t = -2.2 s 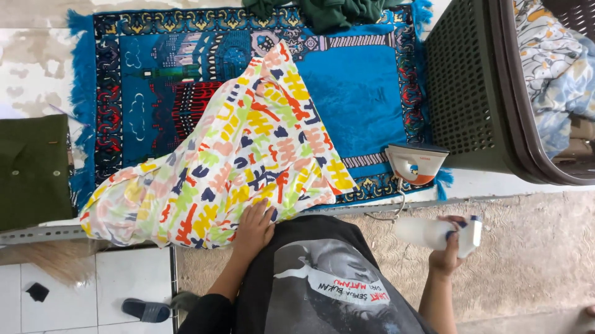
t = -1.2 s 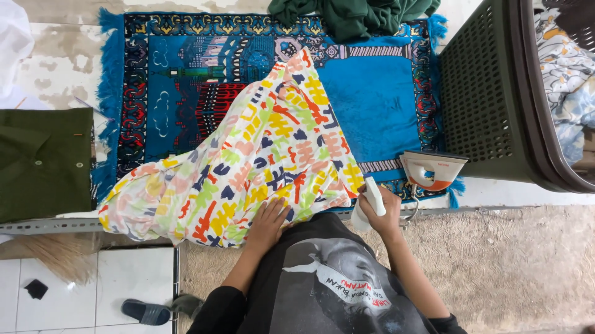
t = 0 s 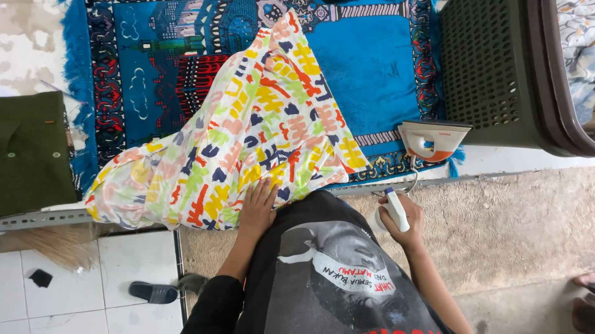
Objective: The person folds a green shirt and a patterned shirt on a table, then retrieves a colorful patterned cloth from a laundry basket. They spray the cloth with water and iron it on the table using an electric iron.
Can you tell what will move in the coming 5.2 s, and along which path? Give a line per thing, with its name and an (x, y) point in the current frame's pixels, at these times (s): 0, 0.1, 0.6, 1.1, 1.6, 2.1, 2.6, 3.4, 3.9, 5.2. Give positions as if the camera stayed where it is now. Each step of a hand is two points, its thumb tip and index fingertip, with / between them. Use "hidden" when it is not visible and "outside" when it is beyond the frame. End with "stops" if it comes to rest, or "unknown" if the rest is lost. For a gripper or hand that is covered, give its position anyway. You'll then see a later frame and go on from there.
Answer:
white spray bottle: (389, 215) (385, 211) (366, 186) (374, 207) (381, 244) (406, 205) (490, 180) (491, 166) stops
white and orange electric iron: (433, 141) (433, 141) (433, 141) (433, 141) (433, 141) (433, 141) (433, 141) (433, 141) (433, 141) (378, 137)
left hand: (273, 207)/(278, 185) (273, 208)/(276, 186) (270, 208)/(275, 186) (268, 208)/(273, 189) (265, 210)/(270, 192) (260, 204)/(246, 184) (201, 211)/(215, 201) (223, 206)/(232, 209) (218, 219)/(217, 226) (313, 196)/(318, 179)
right hand: (381, 209)/(381, 204) (378, 204)/(377, 197) (360, 174)/(362, 167) (366, 195)/(369, 193) (370, 235)/(374, 231) (412, 192)/(424, 182) (510, 170)/(539, 196) (381, 183)/(385, 181) (369, 164)/(372, 166) (386, 149)/(392, 143)

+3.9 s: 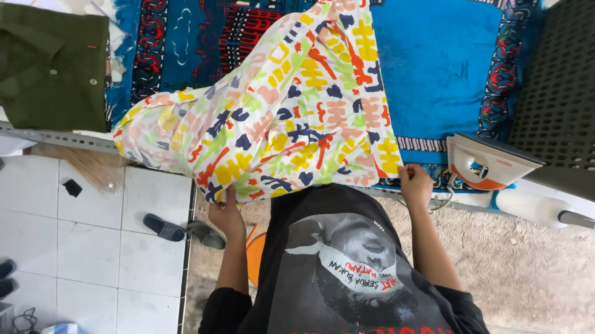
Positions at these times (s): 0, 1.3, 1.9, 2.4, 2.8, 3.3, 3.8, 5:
white and orange electric iron: (489, 163) (421, 143) (391, 152) (383, 130) (391, 159) (382, 100) (386, 133) (373, 51)
left hand: (229, 185)/(226, 191) (331, 186)/(342, 170) (307, 180)/(307, 161) (288, 170)/(283, 152) (297, 166)/(293, 147) (301, 178)/(297, 158) (304, 173)/(301, 154) (304, 120)/(294, 97)
right hand: (400, 168)/(403, 170) (426, 158)/(434, 152) (395, 165)/(406, 159) (387, 139)/(398, 135) (395, 174)/(407, 169) (386, 106)/(397, 103) (390, 147)/(403, 141) (384, 69)/(394, 63)

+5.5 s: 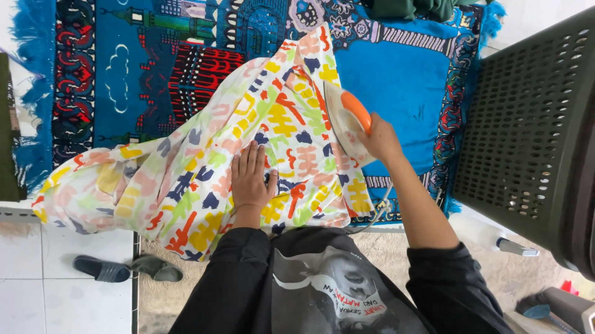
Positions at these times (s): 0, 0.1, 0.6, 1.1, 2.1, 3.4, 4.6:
white and orange electric iron: (350, 122) (354, 148) (352, 175) (335, 98) (337, 71) (339, 95) (363, 196)
right hand: (356, 135)/(366, 126) (359, 164)/(369, 155) (357, 187)/(360, 177) (340, 103)/(345, 93) (337, 69)/(343, 64) (341, 93)/(348, 94) (369, 211)/(374, 201)

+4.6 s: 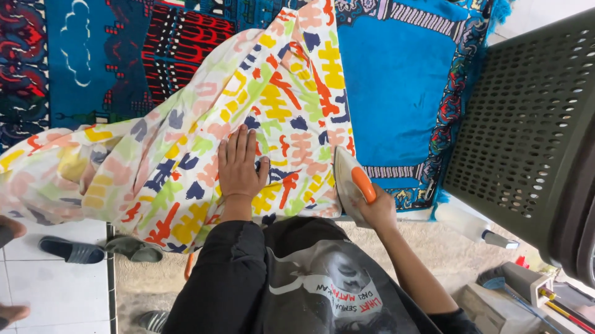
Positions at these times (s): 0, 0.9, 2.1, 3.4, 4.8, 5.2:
white and orange electric iron: (354, 185) (356, 188) (346, 30) (352, 100) (350, 92) (351, 92)
right hand: (360, 201)/(365, 191) (352, 204)/(368, 197) outside/(359, 4) (373, 78)/(361, 103) (367, 72)/(362, 102) (384, 74)/(368, 79)

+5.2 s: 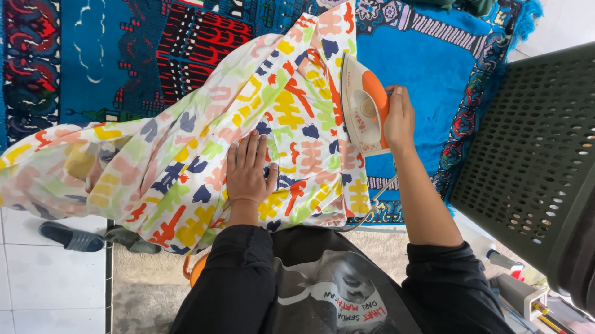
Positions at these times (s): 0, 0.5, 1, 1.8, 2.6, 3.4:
white and orange electric iron: (364, 104) (365, 105) (363, 105) (363, 104) (360, 40) (366, 207)
right hand: (400, 89)/(384, 92) (404, 90)/(386, 91) (402, 89)/(383, 93) (399, 87)/(381, 95) (393, 5)/(378, 23) (388, 207)/(376, 219)

